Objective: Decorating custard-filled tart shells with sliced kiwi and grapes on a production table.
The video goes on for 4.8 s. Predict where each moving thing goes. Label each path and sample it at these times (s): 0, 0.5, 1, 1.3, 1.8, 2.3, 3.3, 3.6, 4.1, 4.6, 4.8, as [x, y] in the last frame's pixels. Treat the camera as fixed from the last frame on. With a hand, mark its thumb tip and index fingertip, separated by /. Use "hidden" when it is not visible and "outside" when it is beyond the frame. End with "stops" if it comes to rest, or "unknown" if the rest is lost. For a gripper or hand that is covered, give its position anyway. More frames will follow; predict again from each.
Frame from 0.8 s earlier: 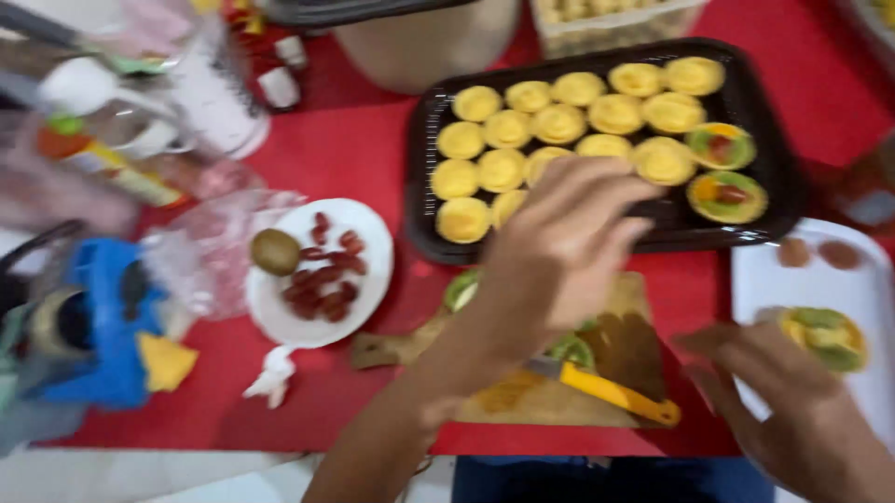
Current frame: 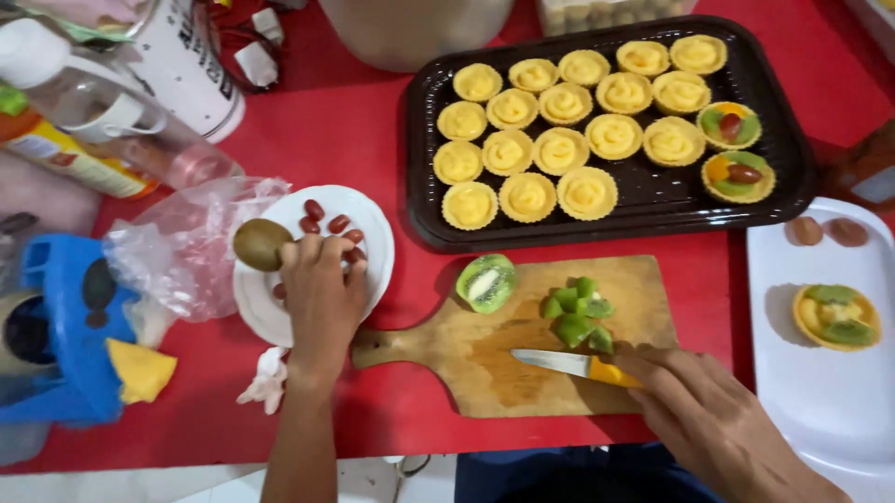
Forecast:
knife with yellow handle: [594, 369] [615, 360] [606, 365] [610, 363] [598, 382] [591, 387] [580, 387] [579, 386] [573, 379] [564, 371] [571, 379]
red grape: hidden [411, 279] [547, 340] [546, 344] [544, 351] [541, 351] [534, 350] stops
left hand: [357, 263]/[351, 249] [414, 288]/[410, 265] [547, 348]/[541, 338] [522, 359]/[532, 336] [544, 359]/[542, 348] [537, 362]/[538, 352] [535, 358]/[529, 351] stops
right hand: [638, 400]/[620, 354] [653, 388]/[624, 359] [642, 404]/[623, 361] [648, 408]/[631, 363] [627, 425]/[606, 363] [626, 433]/[605, 372] [633, 429]/[606, 406] [626, 428]/[597, 391] [619, 428]/[584, 379] [614, 424]/[580, 372] [625, 429]/[589, 381]

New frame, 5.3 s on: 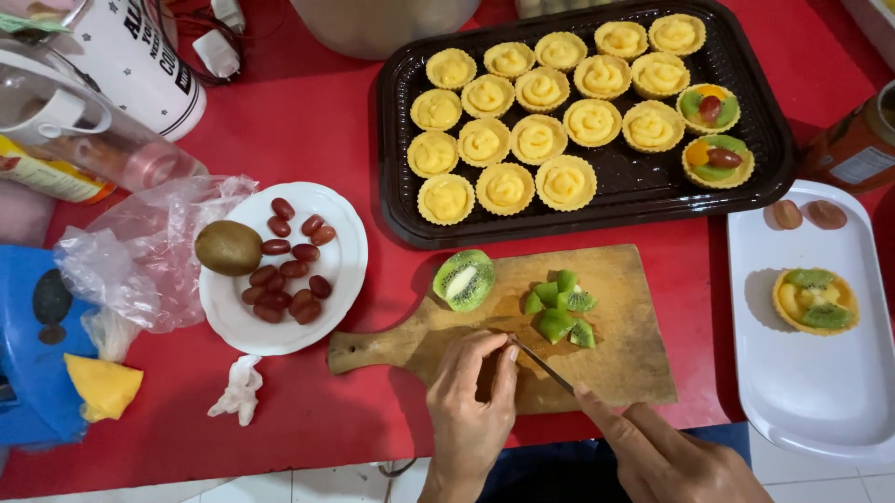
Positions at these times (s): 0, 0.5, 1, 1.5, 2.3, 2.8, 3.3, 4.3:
knife with yellow handle: [573, 391] [566, 385] [549, 367] [546, 364] [532, 358] [574, 392] [557, 372] [592, 370]
red grape: [512, 340] [510, 340] [512, 340] [512, 338] [511, 339] [511, 334] [467, 349] hidden
left hand: [511, 348]/[505, 343] [511, 348]/[505, 343] [511, 347]/[505, 342] [512, 346]/[505, 340] [517, 347]/[505, 335] [507, 342]/[506, 330] [467, 359]/[462, 341] [613, 321]/[625, 289]
right hand: [633, 431]/[590, 390] [617, 429]/[581, 383] [599, 425]/[563, 369] [598, 425]/[565, 369] [584, 415]/[544, 361] [647, 453]/[587, 395] [571, 375]/[539, 346] [711, 246]/[681, 210]

